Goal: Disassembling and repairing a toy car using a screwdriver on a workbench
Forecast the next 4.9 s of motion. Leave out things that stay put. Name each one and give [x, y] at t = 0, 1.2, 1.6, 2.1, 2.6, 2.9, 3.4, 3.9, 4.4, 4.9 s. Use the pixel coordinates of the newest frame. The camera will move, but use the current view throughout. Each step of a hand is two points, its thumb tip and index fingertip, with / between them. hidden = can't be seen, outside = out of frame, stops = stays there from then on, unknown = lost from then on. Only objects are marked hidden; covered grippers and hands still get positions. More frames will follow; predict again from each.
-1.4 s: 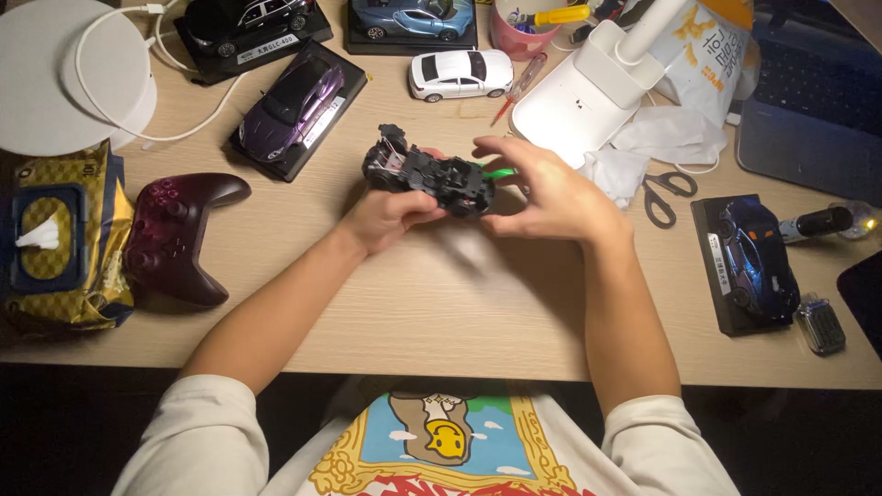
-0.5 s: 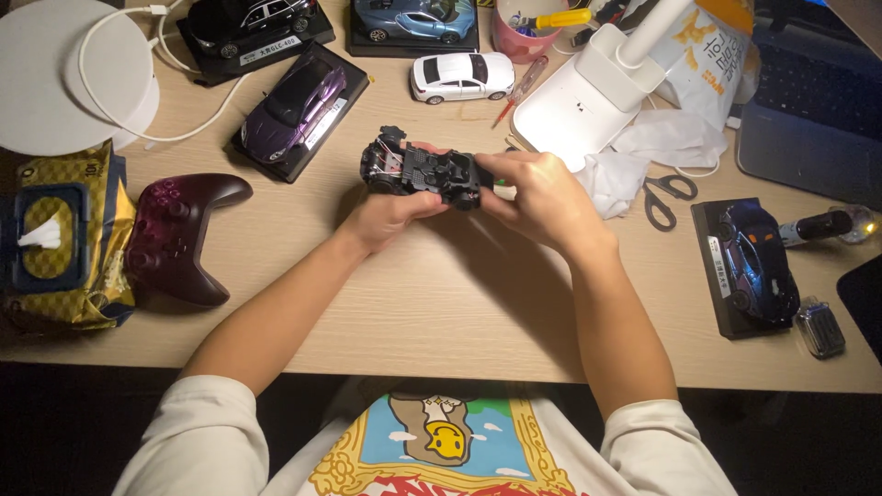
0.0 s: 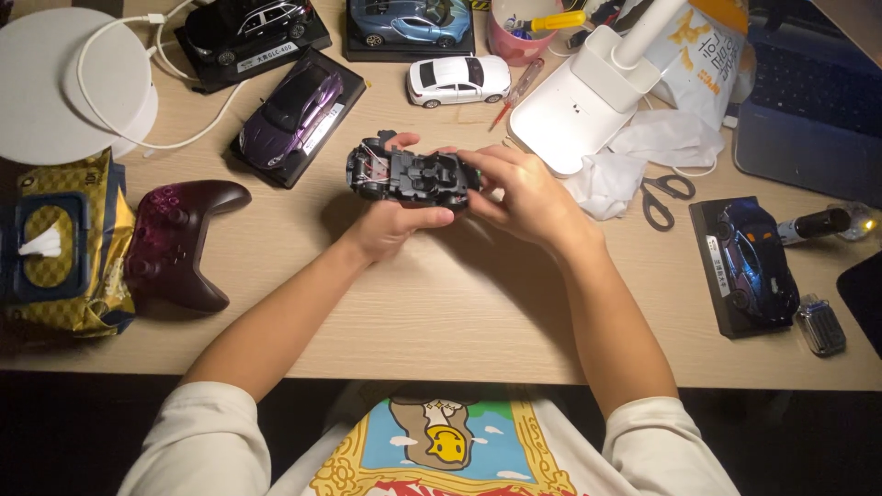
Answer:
black toy car chassis with wires: [411, 178] [404, 174] [404, 173] [407, 173] [409, 172] [416, 178] [416, 188] [418, 186] [430, 194] [433, 200]
black toy car interior piece: [431, 176] [425, 174] [423, 171] [427, 175] [430, 174] [440, 181] [437, 194] [439, 190] [453, 199] [457, 205]
left hand: [456, 220]/[422, 141] [449, 187]/[453, 151] [460, 207]/[418, 157] [464, 200]/[459, 154] [443, 206]/[422, 144] [434, 204]/[426, 158] [468, 213]/[445, 217] [472, 194]/[447, 191] [446, 226]/[439, 170] [455, 237]/[448, 185]
right hand: [471, 195]/[460, 158] [468, 188]/[450, 146] [467, 190]/[461, 160] [464, 193]/[468, 166] [477, 193]/[477, 149] [456, 211]/[449, 161] [443, 223]/[438, 175] [456, 212]/[437, 161] [470, 229]/[460, 174] [472, 238]/[467, 194]

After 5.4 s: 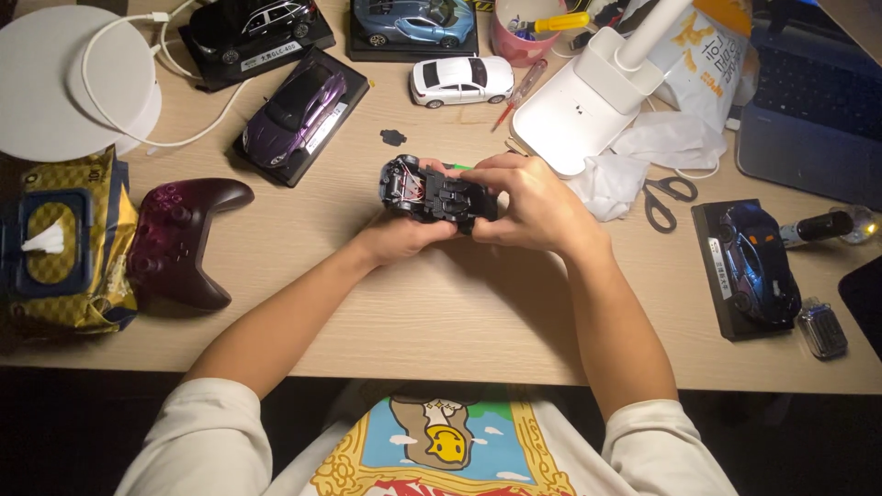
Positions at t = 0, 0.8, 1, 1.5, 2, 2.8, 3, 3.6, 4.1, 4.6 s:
black toy car chassis with wires: [434, 194] [432, 191] [428, 189] [428, 186] [420, 188] [402, 174] [392, 172] [405, 195] [424, 201] [427, 198]
black toy car interior piece: [458, 198] [453, 194] [448, 186] [451, 183] [462, 172] [466, 221] [463, 222] [476, 229] stops
purple and gray toothbrush: [571, 242] [571, 242] [571, 242] [571, 242] [571, 242] hidden hidden [550, 228] [530, 161] [509, 157]
left hand: [476, 210]/[458, 174] [465, 218]/[461, 197] [462, 205]/[457, 185] [463, 219]/[462, 184] [465, 220]/[468, 192] [416, 196]/[423, 149] [353, 130]/[411, 142] [353, 128]/[438, 174] [380, 135]/[448, 167] [412, 147]/[418, 154]
right hand: [474, 222]/[461, 179] [476, 219]/[463, 174] [481, 213]/[468, 164] [483, 210]/[476, 168] [488, 203]/[486, 156] [491, 239]/[487, 206] [496, 232]/[500, 205] [539, 227]/[555, 221] [531, 168]/[521, 144] [508, 153]/[494, 148]

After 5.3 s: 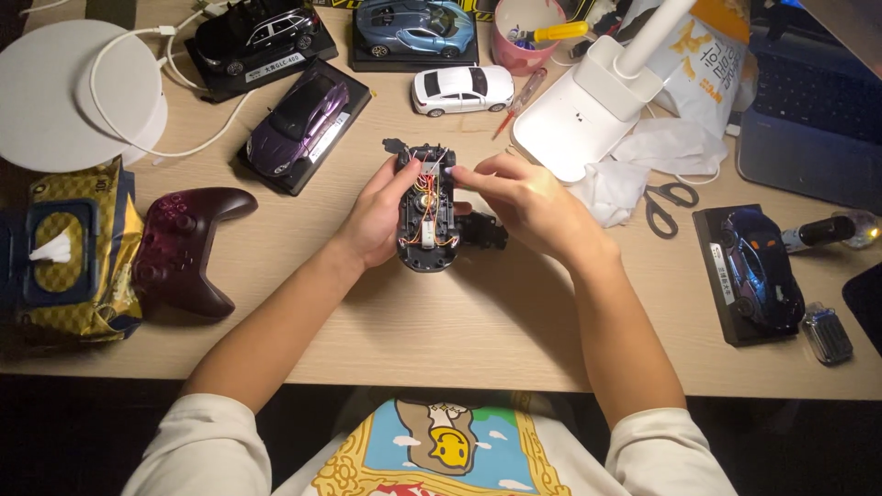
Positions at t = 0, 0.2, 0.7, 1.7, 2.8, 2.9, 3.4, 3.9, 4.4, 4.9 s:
purple and gray toothbrush: [464, 179] [463, 185] [468, 195] [462, 232] [463, 224] [462, 223] [478, 194] [455, 189] [459, 189] [458, 196]
left hand: [421, 164]/[430, 159] [424, 165]/[436, 164] [424, 163]/[440, 166] [427, 164]/[438, 166] [429, 167]/[443, 172] [429, 167]/[444, 171] [428, 168]/[445, 168] [413, 157]/[421, 181] [411, 157]/[424, 182] [417, 157]/[429, 177]
right hand: [484, 188]/[453, 176] [476, 193]/[456, 191] [478, 204]/[466, 206] [468, 235]/[453, 233] [474, 229]/[454, 223] [476, 228]/[458, 227] [485, 205]/[468, 174] [464, 204]/[453, 180] [461, 194]/[452, 186] [461, 202]/[452, 191]

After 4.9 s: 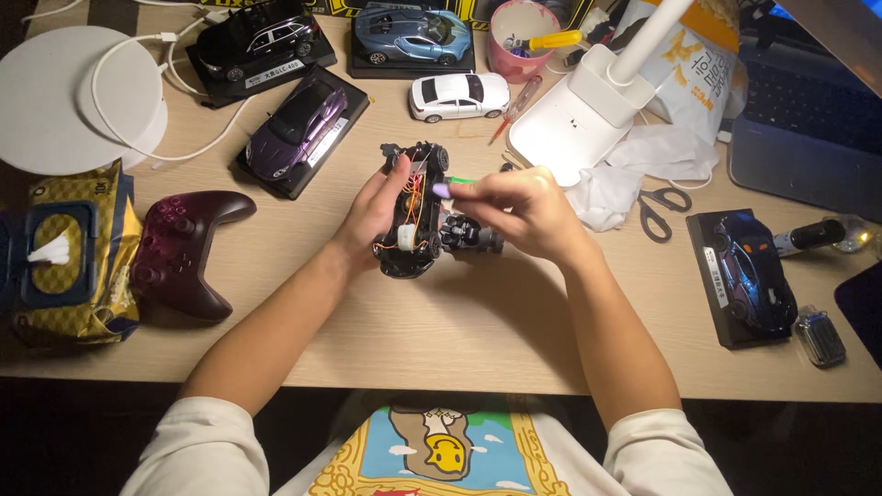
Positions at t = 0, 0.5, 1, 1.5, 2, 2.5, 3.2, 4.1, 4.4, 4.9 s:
black toy car chassis with wires: [413, 209] [412, 212] [414, 212] [421, 219] [424, 221] [432, 208] [419, 166] [483, 163] [486, 181] [476, 188]
purple and gray toothbrush: [456, 194] [455, 206] [457, 212] [452, 231] [456, 227] [497, 147] [506, 167] [550, 169] [534, 181] [538, 175]
left hand: [416, 159]/[427, 179] [409, 156]/[432, 168] [411, 158]/[429, 169] [417, 166]/[435, 172] [424, 169]/[440, 176] [406, 153]/[449, 165] [408, 176]/[413, 134] [344, 156]/[444, 161] [427, 231]/[458, 212] [445, 266]/[466, 209]
right hand: [459, 203]/[450, 192] [459, 215]/[447, 203] [459, 221]/[451, 211] [457, 237]/[447, 228] [463, 233]/[451, 224] [498, 167]/[495, 133] [492, 175]/[481, 145] [531, 155]/[540, 107] [537, 149]/[528, 104] [517, 134]/[491, 120]

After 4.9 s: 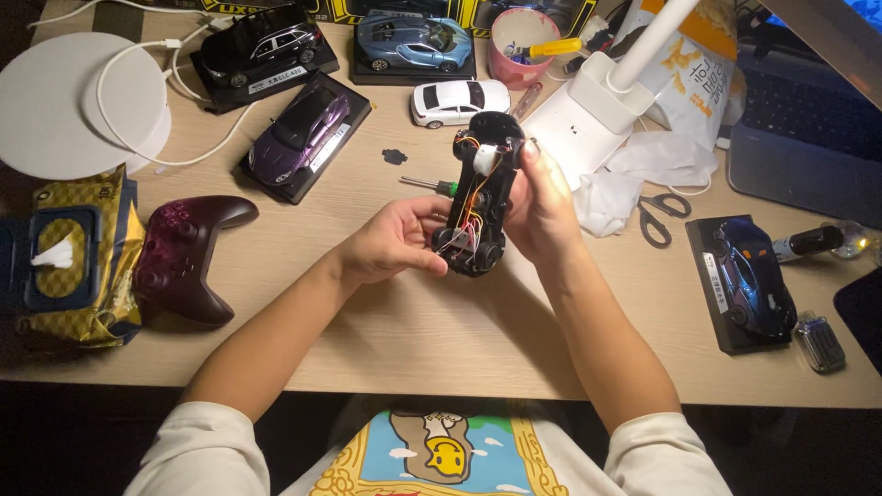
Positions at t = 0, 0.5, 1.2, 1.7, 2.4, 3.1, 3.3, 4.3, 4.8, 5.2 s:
black toy car chassis with wires: [478, 193] [459, 172] [460, 165] [454, 159] [457, 160] [465, 172] [463, 168] [463, 170] [467, 172] [461, 165]
purple and gray toothbrush: [539, 181] [543, 175] [504, 154] [487, 193] [486, 194] [503, 168] [493, 183] [495, 181] [503, 172] [490, 195]
left hand: [447, 270]/[467, 214] [445, 253]/[454, 190] [430, 230]/[451, 167] [428, 219]/[448, 157] [435, 220]/[449, 156] [439, 232]/[455, 166] stops
right hand: [519, 141]/[493, 126] [558, 137]/[528, 117] [504, 156]/[500, 150] [486, 193]/[482, 194] [487, 195]/[483, 194] [503, 171]/[500, 169] [494, 188]/[491, 186] [493, 184]/[489, 183] [500, 179]/[498, 174] [488, 192]/[482, 184]

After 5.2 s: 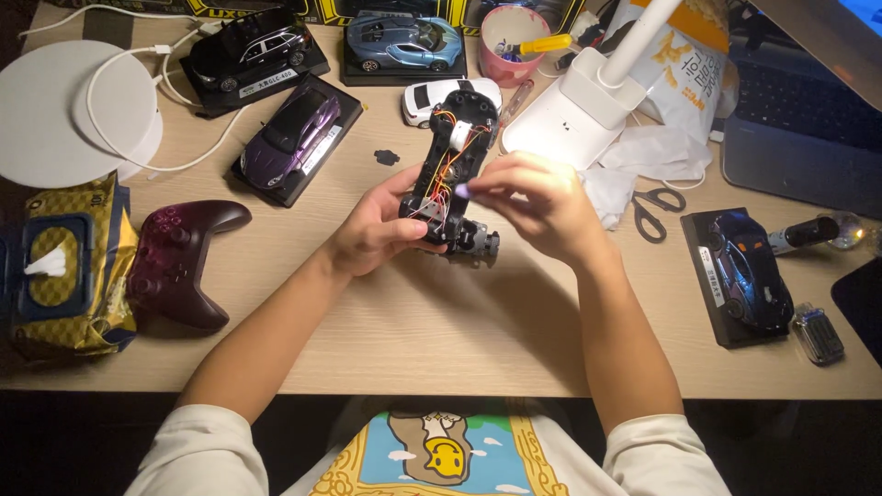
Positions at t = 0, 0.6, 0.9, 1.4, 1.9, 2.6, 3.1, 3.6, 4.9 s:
purple and gray toothbrush: [477, 194] [490, 171] [472, 200] [473, 196] [477, 189] [475, 193] [477, 190] [475, 192] [499, 158]
left hand: [426, 229]/[442, 165] [425, 232]/[444, 169] [424, 222]/[440, 155] [420, 222]/[437, 157] [419, 227]/[438, 162] [417, 226]/[438, 164] [417, 227]/[438, 161] [415, 226]/[437, 160] [414, 220]/[430, 151]
right hand: [475, 192]/[468, 184] [488, 177]/[482, 167] [469, 198]/[464, 190] [470, 194]/[463, 187] [473, 192]/[468, 185] [471, 195]/[464, 188] [476, 191]/[470, 184] [474, 195]/[469, 188] [496, 161]/[493, 152]

